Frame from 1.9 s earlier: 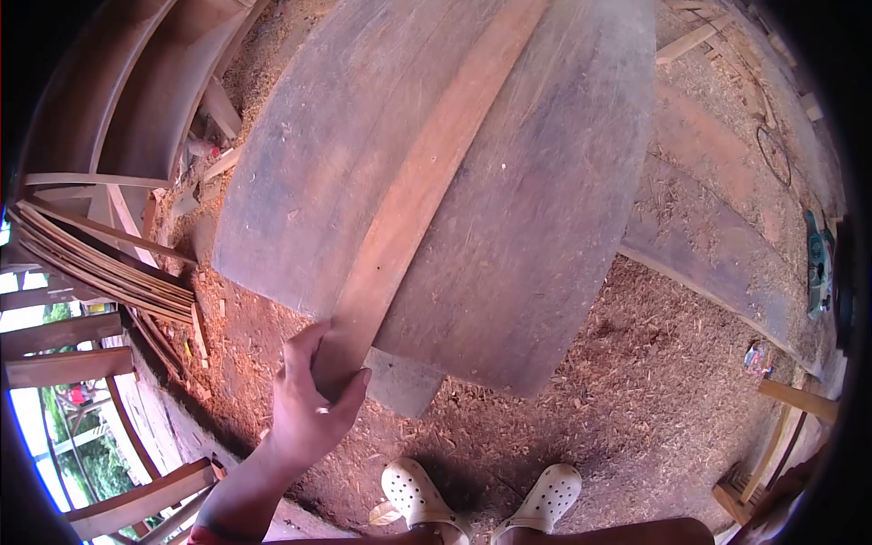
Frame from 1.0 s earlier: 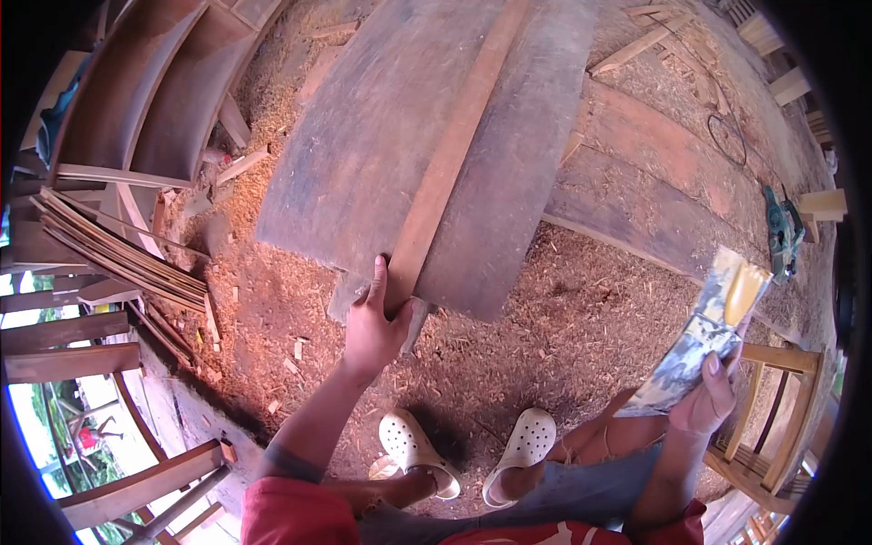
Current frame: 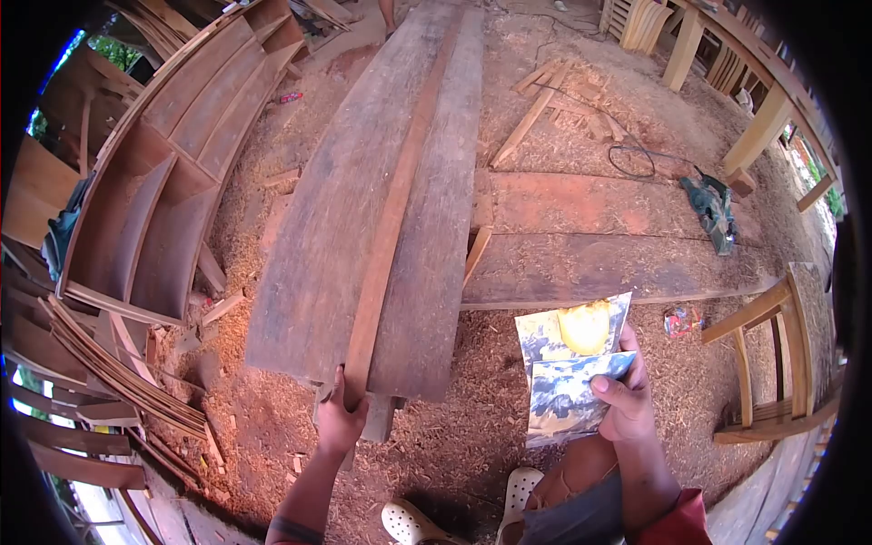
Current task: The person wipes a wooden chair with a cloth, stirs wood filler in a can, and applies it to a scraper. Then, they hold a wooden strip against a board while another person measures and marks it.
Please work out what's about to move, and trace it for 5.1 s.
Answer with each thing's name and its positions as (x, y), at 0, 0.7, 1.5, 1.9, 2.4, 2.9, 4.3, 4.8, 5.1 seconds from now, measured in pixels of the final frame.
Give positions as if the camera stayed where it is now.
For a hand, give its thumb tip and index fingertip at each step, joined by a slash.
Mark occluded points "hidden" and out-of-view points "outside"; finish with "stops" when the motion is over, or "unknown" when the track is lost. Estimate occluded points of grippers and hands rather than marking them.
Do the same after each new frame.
long wooden strip: (406, 163) (406, 165) (405, 194) (402, 192) (394, 200) (396, 204) (407, 166) (413, 157) (412, 154)
metal scrapers with yellow wood filler: (575, 368) (588, 381) (601, 378) (603, 374) (604, 372) (613, 371) (584, 393) (589, 408) (589, 411)
left hand: (366, 402)/(338, 367) (366, 401)/(336, 367) (393, 412)/(357, 384) stops
right hand: (594, 382)/(601, 318) (608, 395)/(618, 327) (608, 399)/(629, 328) (607, 398)/(633, 326) (610, 395)/(635, 328) (614, 395)/(639, 328) (596, 410)/(613, 338) (604, 427)/(619, 350) (604, 431)/(620, 352)

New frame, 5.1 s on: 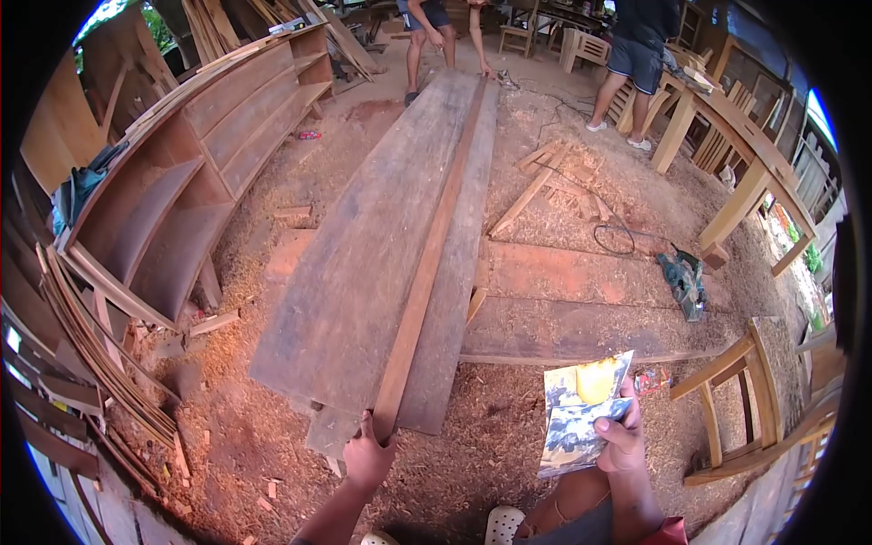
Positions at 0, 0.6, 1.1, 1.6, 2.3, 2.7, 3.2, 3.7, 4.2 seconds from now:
long wooden strip: (443, 214) (447, 214) (448, 209) (443, 214) (430, 242) (426, 259) (429, 268) stops
metal scrapers with yellow wood filler: (585, 413) (587, 417) (589, 420) (583, 422) (598, 424) stops

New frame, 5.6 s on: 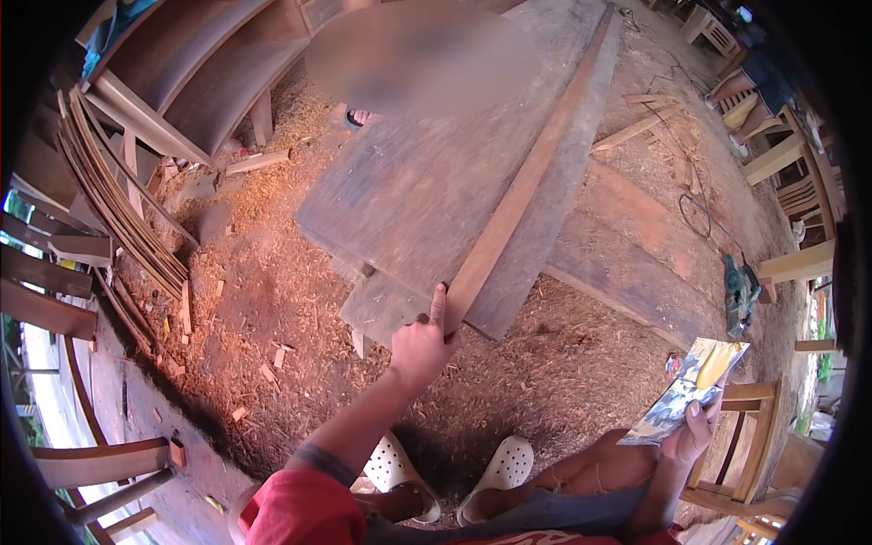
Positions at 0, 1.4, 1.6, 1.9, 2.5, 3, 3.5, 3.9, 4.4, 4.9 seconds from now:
long wooden strip: (548, 140) (595, 101) (595, 99) (566, 129) (551, 133) (553, 132) (574, 114) (588, 105) stops
metal scrapers with yellow wood filler: (688, 392) (692, 397) (694, 405) (696, 411) (694, 404) (693, 408) (689, 405) (692, 405) (690, 405) (695, 412)
right hand: (692, 406)/(715, 359) (706, 421)/(718, 362) (709, 427)/(721, 367) (703, 430)/(724, 375) (699, 421)/(724, 374) (698, 422)/(723, 374) (700, 423)/(720, 366) (702, 426)/(718, 364) (703, 427)/(719, 363) (708, 433)/(722, 370)

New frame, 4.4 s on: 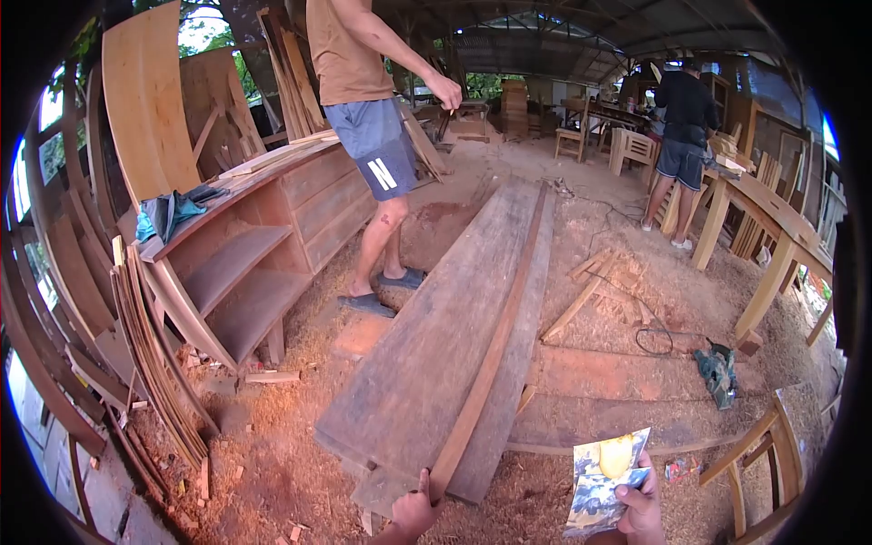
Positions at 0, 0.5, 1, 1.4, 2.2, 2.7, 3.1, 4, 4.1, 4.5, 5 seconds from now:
long wooden strip: (507, 316) (510, 318) (509, 317) (509, 318) (506, 322) (508, 324) (541, 315) (544, 374) stops
metal scrapers with yellow wood filler: (606, 481) (610, 483) (607, 482) (606, 481) (605, 483) (609, 475) (586, 470) (670, 507) (673, 504) (640, 494) (580, 523)
left hand: (445, 503)/(422, 471) (446, 502)/(421, 470) (447, 503)/(421, 470) (446, 502)/(421, 471) (445, 502)/(421, 471) (447, 503)/(423, 472) (487, 510)/(459, 495) (526, 518)/(503, 515) stops
right hand: (618, 488)/(627, 445) (623, 489)/(630, 449) (618, 490)/(625, 449) (617, 489)/(624, 447) (617, 489)/(624, 450) (621, 485)/(628, 444) (609, 476)/(610, 436) (677, 517)/(695, 473) (677, 516)/(696, 473) (653, 502)/(666, 464) (600, 523)/(604, 502)

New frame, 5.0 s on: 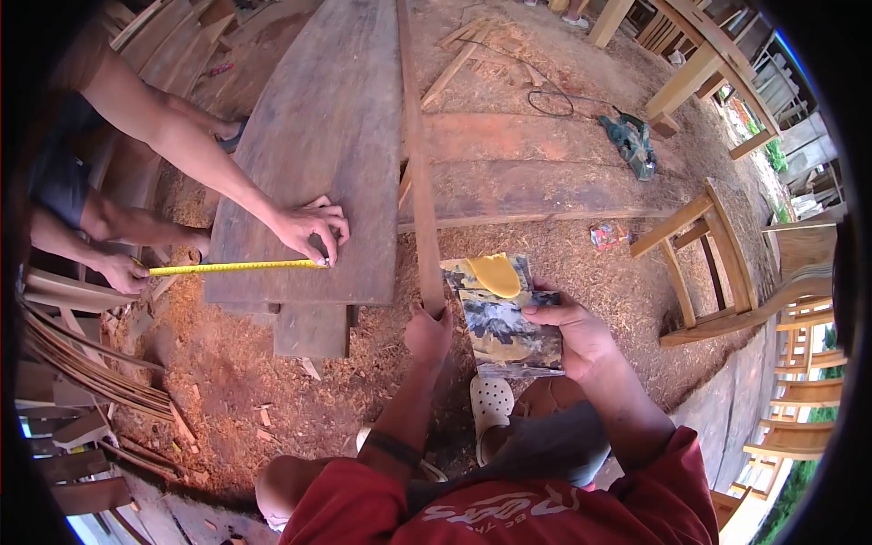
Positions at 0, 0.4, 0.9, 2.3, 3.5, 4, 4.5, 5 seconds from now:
metal scrapers with yellow wood filler: (501, 313) (471, 321) (464, 318) (463, 314) (456, 312) stops
left hand: (447, 311)/(419, 311) (423, 309)/(420, 313) (424, 307)/(423, 314) (444, 310)/(418, 312) stops
right hand: (526, 312)/(525, 282) (492, 319)/(491, 286) (484, 318)/(487, 283) (485, 314)/(487, 276) (478, 313)/(480, 275) (475, 312)/(477, 275) stops

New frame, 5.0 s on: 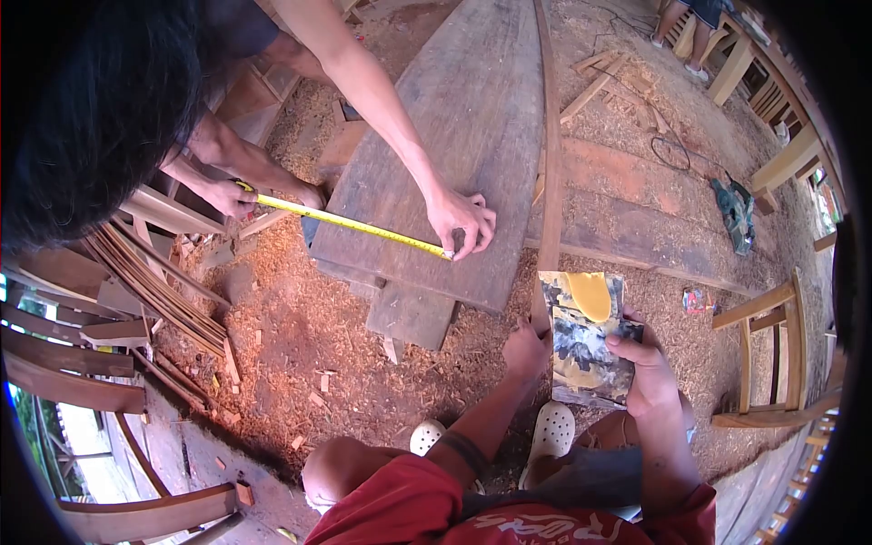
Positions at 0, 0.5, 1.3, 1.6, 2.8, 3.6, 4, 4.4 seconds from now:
long wooden strip: (553, 157) (553, 157) (555, 148) (556, 148) (558, 128) (560, 120) (557, 135) (557, 139)
left hand: (549, 331)/(522, 327) (550, 331)/(523, 325) (549, 334)/(520, 324) (548, 332)/(517, 321) (523, 320)/(523, 336) (529, 327)/(519, 332) (543, 332)/(521, 328) (536, 329)/(515, 320)

